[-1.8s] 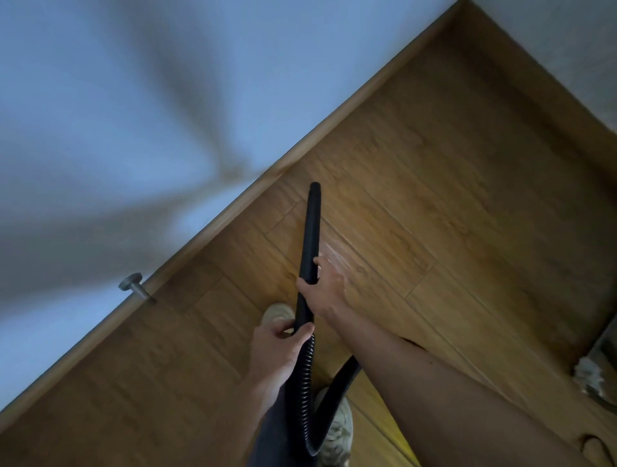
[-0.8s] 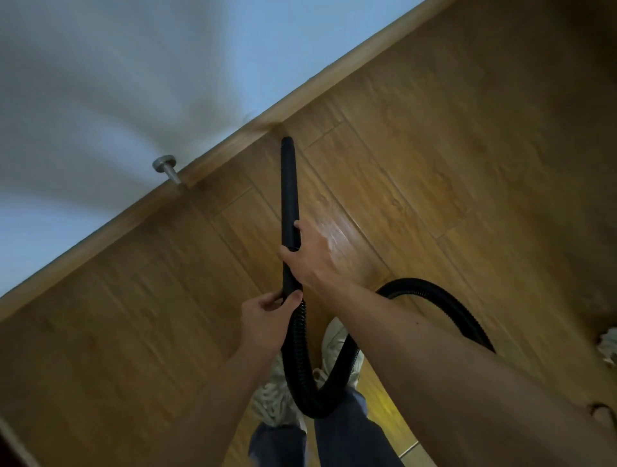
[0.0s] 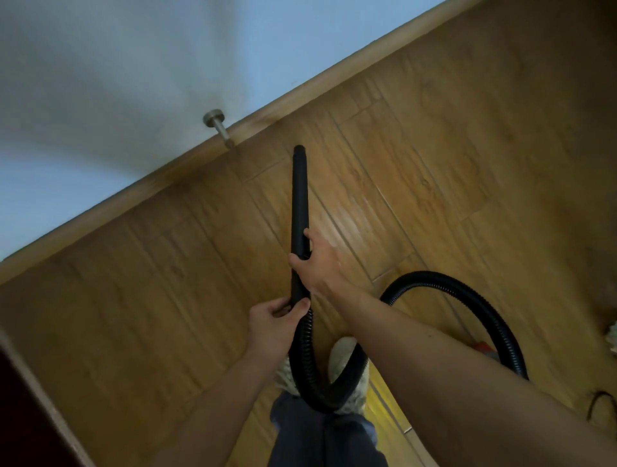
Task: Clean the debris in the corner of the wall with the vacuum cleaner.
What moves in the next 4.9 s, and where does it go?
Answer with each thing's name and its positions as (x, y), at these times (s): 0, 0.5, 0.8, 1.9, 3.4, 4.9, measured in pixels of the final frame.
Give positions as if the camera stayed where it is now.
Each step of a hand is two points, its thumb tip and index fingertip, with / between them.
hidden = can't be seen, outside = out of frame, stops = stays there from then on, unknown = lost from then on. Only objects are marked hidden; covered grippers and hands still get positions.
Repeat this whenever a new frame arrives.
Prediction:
black vacuum wand with hose: (300, 221) (267, 248) (275, 273) (119, 335) (132, 298) outside
left hand: (310, 300)/(312, 308) (295, 323)/(295, 328) (311, 350)/(310, 354) (179, 371)/(184, 379) (177, 356)/(177, 362) outside
right hand: (291, 252)/(302, 229) (269, 280)/(275, 254) (276, 309)/(285, 275) (144, 356)/(138, 321) (148, 327)/(152, 295) outside

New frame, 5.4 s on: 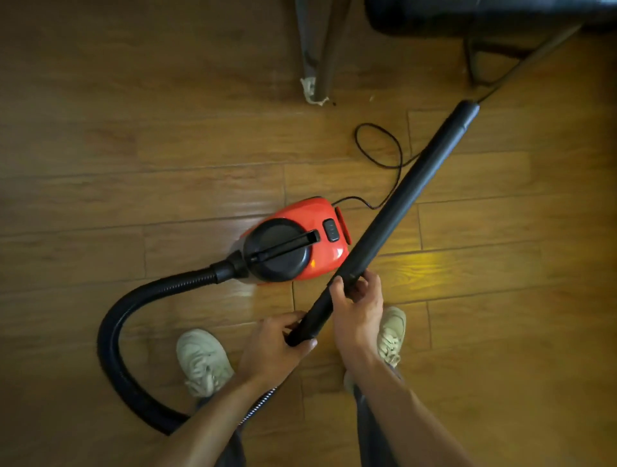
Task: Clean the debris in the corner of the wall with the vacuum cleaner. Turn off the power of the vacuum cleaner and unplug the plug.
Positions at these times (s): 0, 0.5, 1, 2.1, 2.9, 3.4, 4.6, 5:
black vacuum wand with hose: (390, 218) (389, 285) (368, 286) (368, 274) (364, 282) (362, 292) stops
left hand: (317, 340)/(318, 318) (338, 349)/(338, 326) (320, 334)/(324, 316) (302, 315)/(303, 292) (300, 314)/(305, 304) (318, 358)/(298, 331) unknown
right hand: (337, 279)/(349, 272) (359, 303)/(373, 304) (344, 299)/(359, 300) (332, 257)/(344, 233) (369, 307)/(356, 289) (389, 331)/(384, 299) unknown

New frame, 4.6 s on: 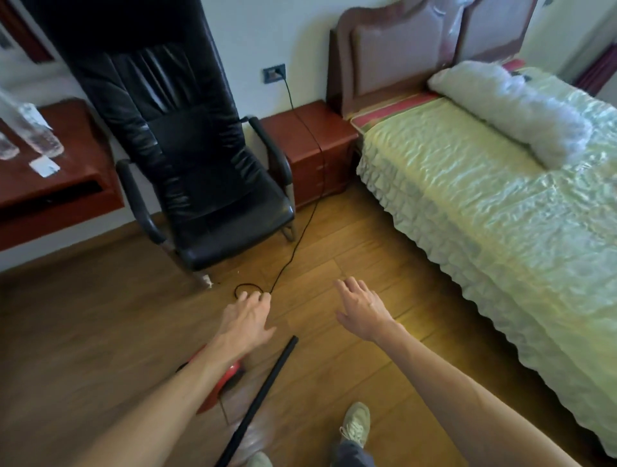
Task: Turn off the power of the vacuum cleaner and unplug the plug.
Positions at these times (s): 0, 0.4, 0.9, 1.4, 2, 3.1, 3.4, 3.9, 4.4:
left hand: (278, 322)/(270, 295) (353, 268)/(342, 239) (371, 194)/(360, 171) (361, 146)/(351, 127) (354, 100)/(340, 85) (292, 76)/(280, 70) (292, 85)/(281, 84) (293, 93)/(293, 87) (294, 96)/(294, 92)
right hand: (335, 309)/(335, 276) (414, 268)/(411, 240) (429, 201)/(431, 177) (408, 143)/(408, 121) (391, 96)/(385, 82) (310, 64)/(304, 56) (290, 68)/(289, 65) (276, 73)/(280, 72) (277, 75)/(280, 74)

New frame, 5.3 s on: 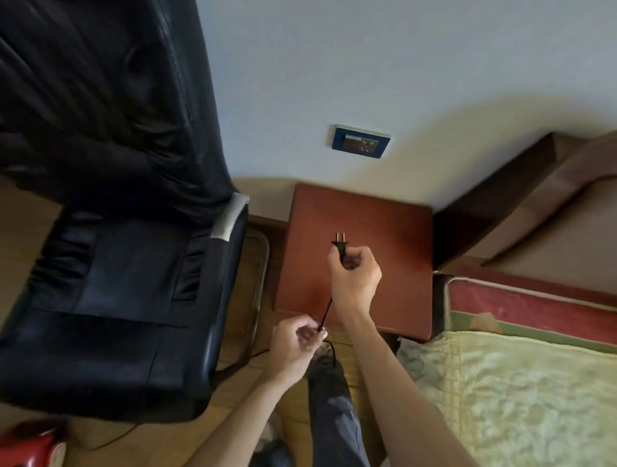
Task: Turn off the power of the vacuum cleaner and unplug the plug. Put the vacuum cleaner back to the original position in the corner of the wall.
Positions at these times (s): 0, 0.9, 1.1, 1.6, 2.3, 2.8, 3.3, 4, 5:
black power plug with cord: (340, 247) (159, 408) outside outside outside outside outside outside outside
left hand: (327, 332)/(323, 337) outside outside outside outside outside outside outside outside
right hand: (335, 248)/(340, 255) outside outside outside unknown

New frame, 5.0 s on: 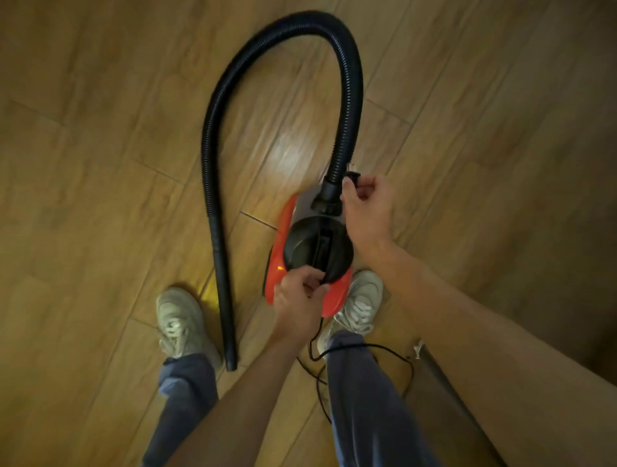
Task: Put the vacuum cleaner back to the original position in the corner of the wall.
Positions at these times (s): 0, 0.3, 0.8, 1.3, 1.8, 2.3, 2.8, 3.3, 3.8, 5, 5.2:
black vacuum wand with hose: (225, 294) (225, 294) (225, 294) (225, 294) (225, 294) (225, 294) (225, 294) (225, 294) (225, 294) (219, 294) (199, 309)
black power plug with cord: (352, 177) (343, 161) (334, 158) (251, 219) (263, 183) (263, 183) (263, 183) (263, 183) (263, 183) (248, 177) (225, 180)
left hand: (324, 284)/(324, 276) (326, 264)/(310, 266) (325, 264)/(306, 267) (296, 274)/(286, 257) (241, 283)/(231, 254) (72, 309)/(82, 257) (66, 358)/(80, 305) (96, 365)/(105, 321) (158, 329)/(159, 294) (219, 257)/(205, 250) (201, 268)/(186, 255)
right hand: (346, 178)/(352, 185) (339, 162)/(343, 166) (329, 168)/(338, 166) (318, 246)/(341, 240) (304, 274)/(329, 246) (232, 340)/(269, 289) (213, 413)/(249, 356) (221, 414)/(256, 365) (235, 341)/(247, 308) (250, 198)/(254, 191) (228, 202)/(237, 192)

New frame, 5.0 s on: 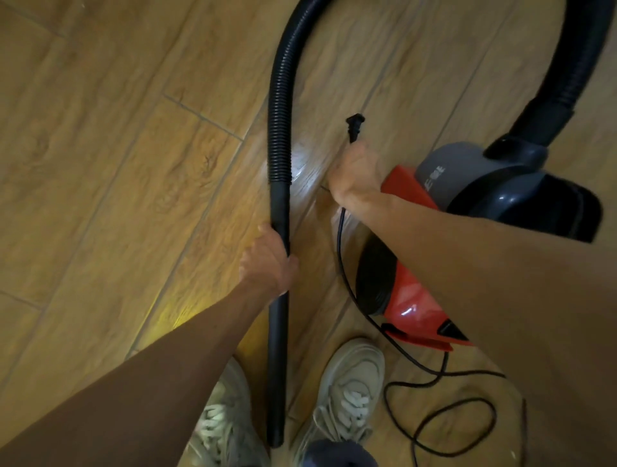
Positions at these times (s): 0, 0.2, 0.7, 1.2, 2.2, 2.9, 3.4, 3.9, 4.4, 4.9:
red and black vacuum cleaner body: (472, 212) (472, 212) (472, 212) (472, 212) (559, 277) hidden hidden hidden hidden hidden
black vacuum wand with hose: (279, 310) (265, 335) (269, 368) (309, 357) (198, 404) hidden hidden hidden hidden hidden
black power plug with cord: (355, 124) (371, 93) outside (596, 174) outside hidden hidden hidden hidden hidden
left hand: (293, 250)/(269, 239) (284, 261)/(258, 239) (322, 258)/(298, 219) (357, 255)/(338, 218) (290, 222)/(252, 141) unknown
right hand: (349, 159)/(350, 152) (362, 137)/(368, 127) outside (585, 207)/(555, 223) outside unknown

